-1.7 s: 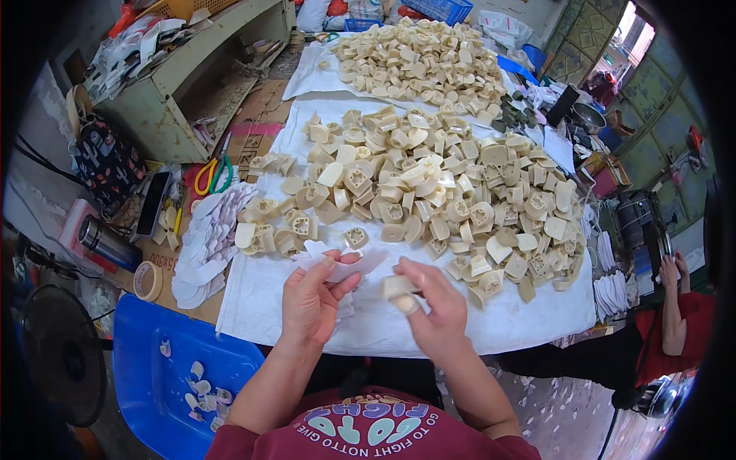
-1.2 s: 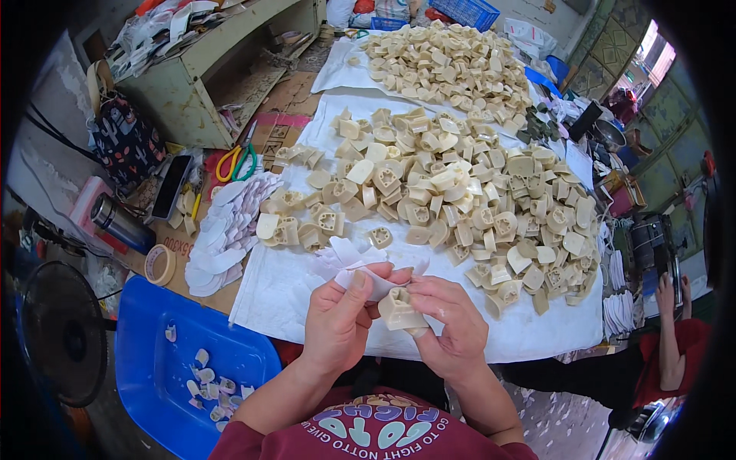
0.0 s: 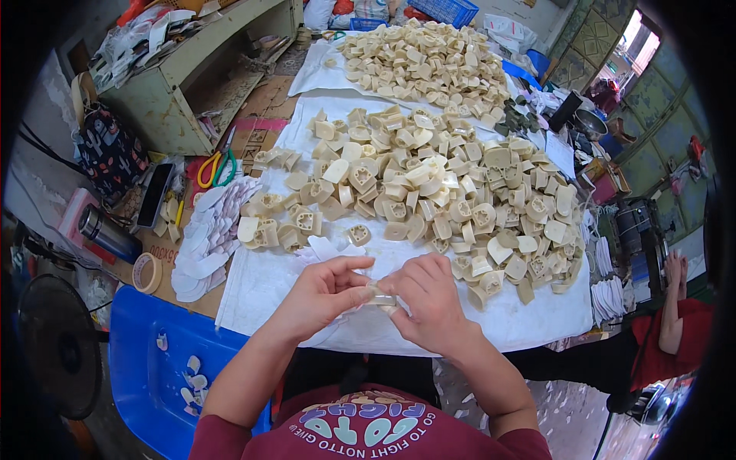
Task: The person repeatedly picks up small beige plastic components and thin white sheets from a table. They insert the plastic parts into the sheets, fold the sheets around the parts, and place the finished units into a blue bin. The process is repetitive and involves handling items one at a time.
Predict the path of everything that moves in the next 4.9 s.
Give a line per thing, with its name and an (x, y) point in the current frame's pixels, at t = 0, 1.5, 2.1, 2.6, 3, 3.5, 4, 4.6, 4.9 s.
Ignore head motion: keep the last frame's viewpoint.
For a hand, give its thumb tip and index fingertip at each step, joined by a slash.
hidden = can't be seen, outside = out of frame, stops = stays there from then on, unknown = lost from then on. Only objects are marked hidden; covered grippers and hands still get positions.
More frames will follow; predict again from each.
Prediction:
beige plastic heel block: (379, 298) (352, 290) (384, 289) (379, 283) (380, 298) (373, 298) (379, 273) (369, 302) (366, 299)
thin white and pink sheet: (377, 293) (371, 276) (383, 280) (378, 277) (392, 297) (381, 285) (370, 274) hidden hidden
left hand: (368, 287)/(373, 264) (354, 306)/(352, 293) (369, 306)/(378, 299) (372, 295)/(377, 287) (381, 297)/(378, 285) (375, 298)/(373, 291) (370, 278)/(369, 251) (356, 272)/(355, 237) (358, 264)/(359, 234)
right hand: (395, 304)/(390, 290) (395, 302)/(419, 243) (405, 300)/(392, 282) (389, 303)/(391, 279) (402, 297)/(395, 284) (392, 299)/(394, 290) (396, 291)/(398, 279) (376, 286)/(360, 261) (372, 287)/(358, 265)

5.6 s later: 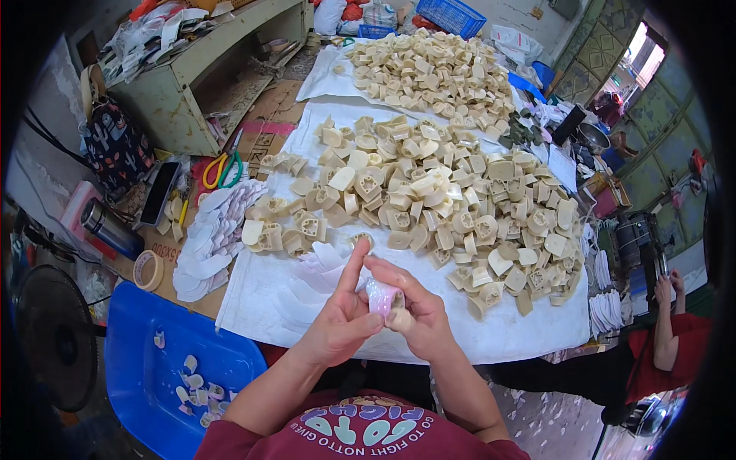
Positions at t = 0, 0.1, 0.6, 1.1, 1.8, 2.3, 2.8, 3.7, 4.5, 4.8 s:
beige plastic heel block: (386, 300) (382, 295) (381, 304) (388, 295) (384, 282) (355, 295) hidden hidden hidden hidden
thin white and pink sheet: (381, 298) (380, 295) (380, 293) (389, 282) (385, 270) (359, 285) hidden hidden hidden hidden
thin white sheet: hidden hidden hidden hidden hidden hidden (328, 301) (326, 309) (357, 258) (354, 264)
left hand: (384, 318)/(362, 245) (386, 325)/(363, 242) (364, 319)/(379, 283) (391, 305)/(377, 283) (390, 288)/(372, 269) (335, 267)/(370, 278) (195, 317)/(204, 318) (319, 306)/(337, 306) (350, 256)/(365, 243) (339, 263)/(357, 248)
right hand: (382, 316)/(374, 271) (391, 308)/(382, 266) (397, 296)/(390, 288) (411, 278)/(396, 269) (391, 283)/(384, 255) (360, 314)/(361, 272) (351, 308)/(351, 290) (360, 314)/(356, 302) (386, 317)/(370, 296) (381, 321)/(382, 293)

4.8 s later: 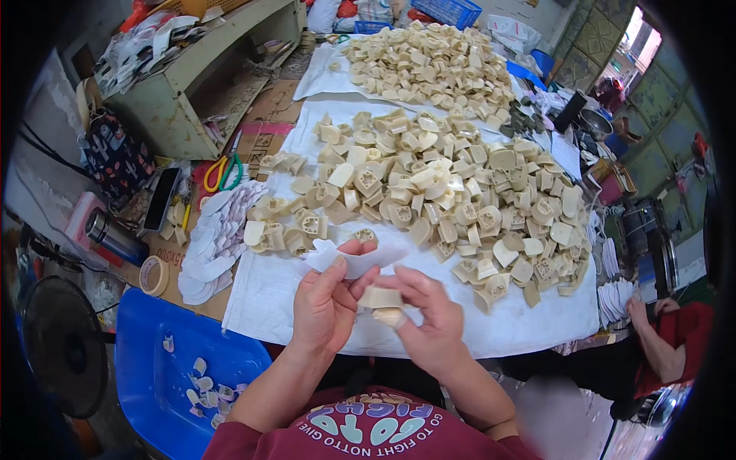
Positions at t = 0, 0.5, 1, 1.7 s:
thin white sheet: (354, 260) (350, 282) (356, 285) (377, 307)
left hand: (339, 259)/(357, 243) (344, 285)/(372, 263) (354, 284)/(369, 273) (371, 305)/(382, 260)
right hand: (383, 317)/(382, 288) (388, 315)/(395, 299) (397, 309)/(394, 288) (394, 315)/(384, 300)

